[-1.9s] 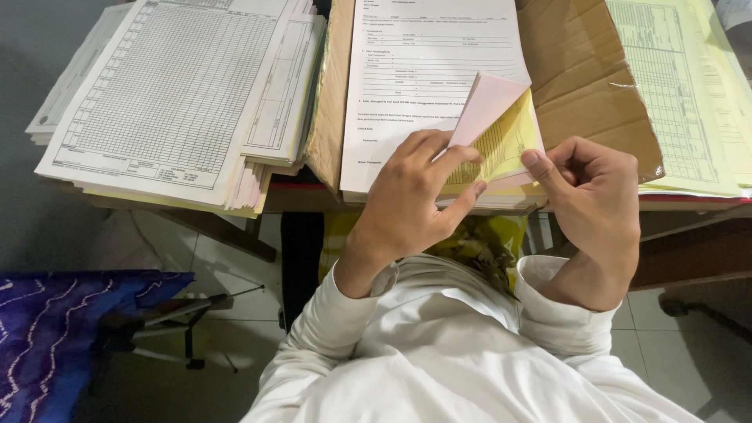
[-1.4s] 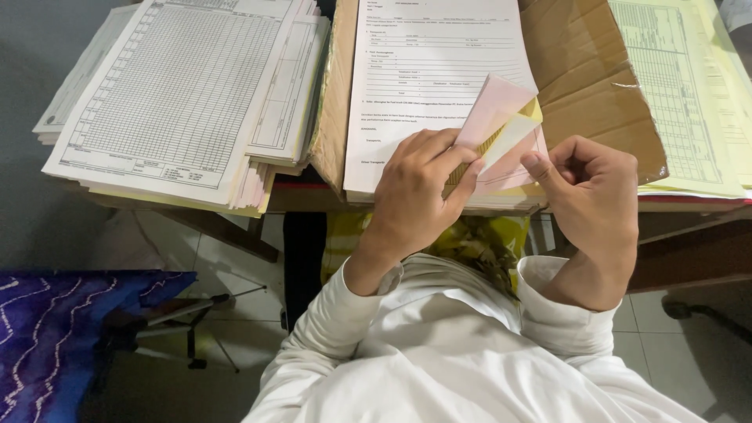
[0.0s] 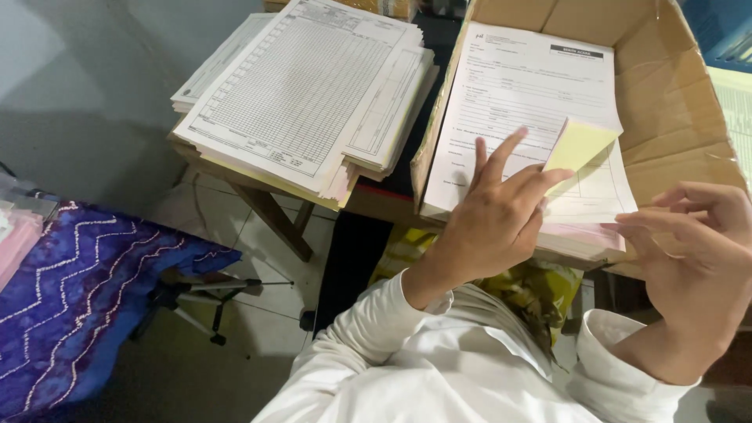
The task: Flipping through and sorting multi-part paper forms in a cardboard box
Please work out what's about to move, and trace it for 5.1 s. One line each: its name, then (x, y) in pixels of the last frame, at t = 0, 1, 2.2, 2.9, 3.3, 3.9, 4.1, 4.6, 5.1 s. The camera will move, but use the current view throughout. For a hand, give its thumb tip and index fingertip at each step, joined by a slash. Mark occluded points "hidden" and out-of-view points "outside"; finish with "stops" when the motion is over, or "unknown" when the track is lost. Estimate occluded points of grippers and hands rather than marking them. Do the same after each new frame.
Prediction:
batch of white, pink and yellow forms: (531, 121) (547, 125) (541, 127) (541, 124) (541, 127) stops
left hand: (537, 205)/(567, 172) (563, 218)/(575, 192) (566, 221)/(575, 192) (555, 203)/(563, 187) (533, 205)/(582, 180) (538, 199)/(574, 154) (524, 205)/(569, 187) (542, 211)/(571, 190) (563, 217)/(572, 201)
right hand: (616, 215)/(629, 211) (610, 215)/(661, 175) (631, 200)/(657, 189) (595, 228)/(632, 175) (610, 223)/(647, 179) (601, 244)/(629, 181) (594, 228)/(628, 171) (615, 229)/(639, 185) (600, 209)/(635, 183)

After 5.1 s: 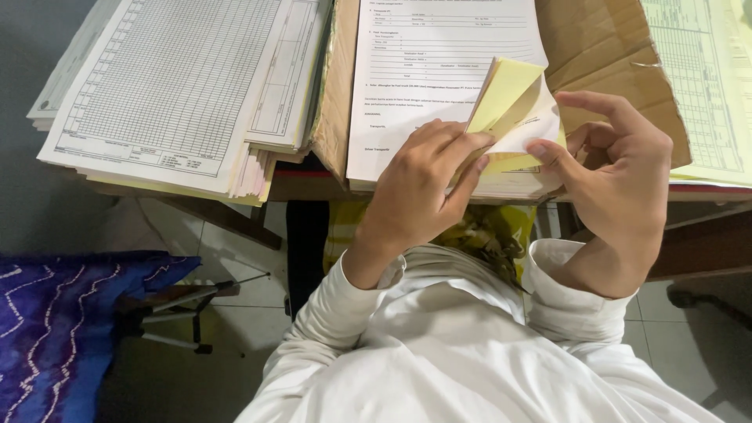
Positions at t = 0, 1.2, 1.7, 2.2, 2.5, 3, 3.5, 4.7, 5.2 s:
left hand: (486, 160)/(492, 139) (472, 142)/(481, 125) (460, 139)/(467, 79) (465, 145)/(489, 115) (468, 151)/(488, 118) (479, 152)/(472, 150) (474, 145)/(463, 148) (466, 151)/(494, 126) (474, 170)/(494, 131)
right hand: (525, 141)/(557, 103) (554, 122)/(540, 124) (537, 175)/(555, 101) (531, 153)/(565, 88) (539, 155)/(563, 100) (520, 136)/(559, 103) (532, 147)/(563, 104) (519, 165)/(557, 96) (529, 151)/(555, 106)

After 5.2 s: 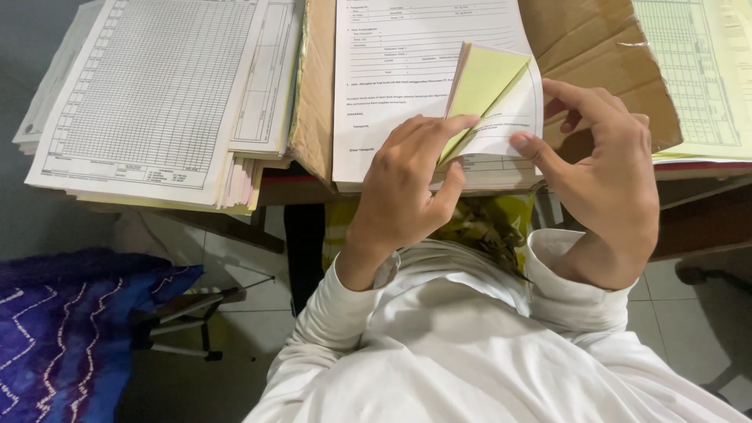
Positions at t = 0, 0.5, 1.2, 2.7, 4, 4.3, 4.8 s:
left hand: (457, 163)/(473, 122) (461, 167)/(476, 123) (465, 167)/(477, 131) (470, 143)/(448, 152) (461, 135)/(448, 141) (457, 136)/(449, 139) (478, 165)/(463, 142)
right hand: (512, 139)/(536, 91) (524, 130)/(552, 89) (529, 120)/(541, 126) (512, 130)/(540, 110) (529, 134)/(531, 116) (527, 134)/(533, 111) (522, 116)/(547, 95)

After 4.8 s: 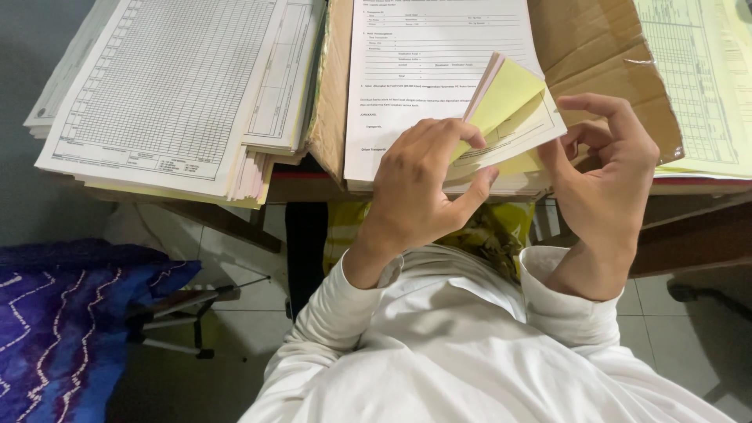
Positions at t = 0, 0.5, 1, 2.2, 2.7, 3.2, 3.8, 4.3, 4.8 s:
left hand: (492, 170)/(478, 147) (476, 147)/(472, 143) (460, 136)/(478, 98) (497, 175)/(492, 130) (467, 138)/(467, 90) (469, 165)/(492, 136) (496, 176)/(487, 146) (468, 143)/(483, 119) (455, 130)/(453, 89)
right hand: (534, 125)/(559, 106) (565, 137)/(581, 99) (519, 156)/(553, 92) (523, 127)/(569, 92) (530, 176)/(551, 118) (546, 137)/(565, 92) (525, 110)/(565, 99) (610, 103)/(580, 98) (567, 166)/(546, 126)

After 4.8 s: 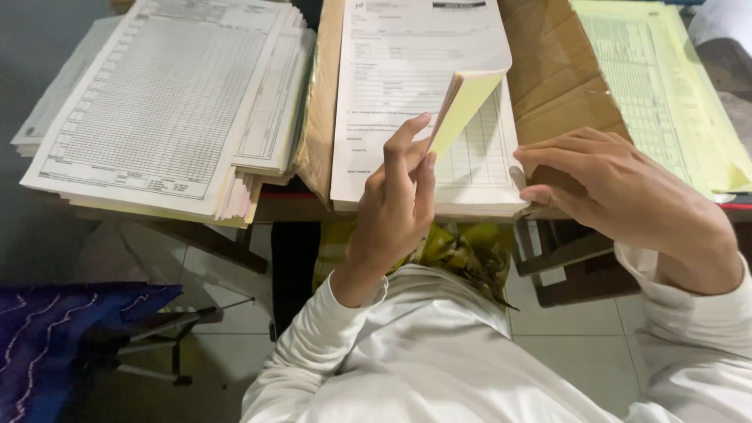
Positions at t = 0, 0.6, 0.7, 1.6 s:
left hand: (430, 159)/(427, 123) (458, 187)/(470, 155) (460, 186)/(470, 154) (445, 152)/(441, 160)
right hand: (534, 192)/(516, 155) (513, 177)/(499, 130) (515, 175)/(494, 135) (520, 193)/(497, 141)

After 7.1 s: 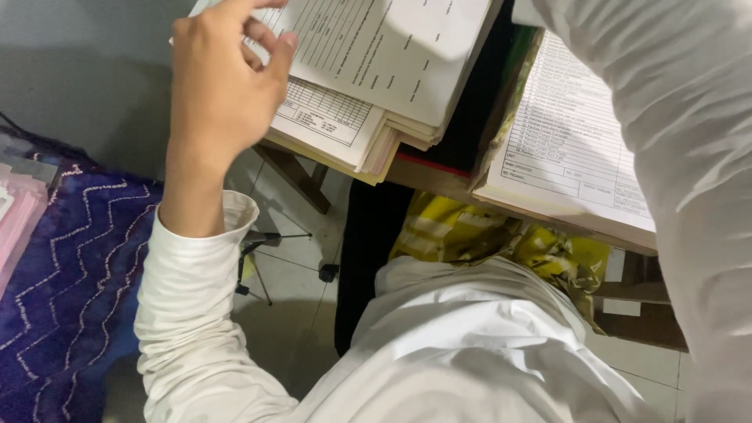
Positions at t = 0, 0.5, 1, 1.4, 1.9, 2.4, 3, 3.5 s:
batch of white, pink and yellow forms: (358, 24) (354, 7) (336, 21) stops
white checklist form sheet: (570, 135) (570, 135) (570, 135) (570, 135) (570, 135) (642, 95) (645, 62) (604, 84)
left hand: (301, 39)/(292, 6) (349, 78)/(345, 52) (643, 237)/(677, 189) (628, 244)/(631, 174) (638, 242)/(634, 184) (641, 240)/(638, 187) (604, 138)/(567, 163) (558, 134)/(558, 74)

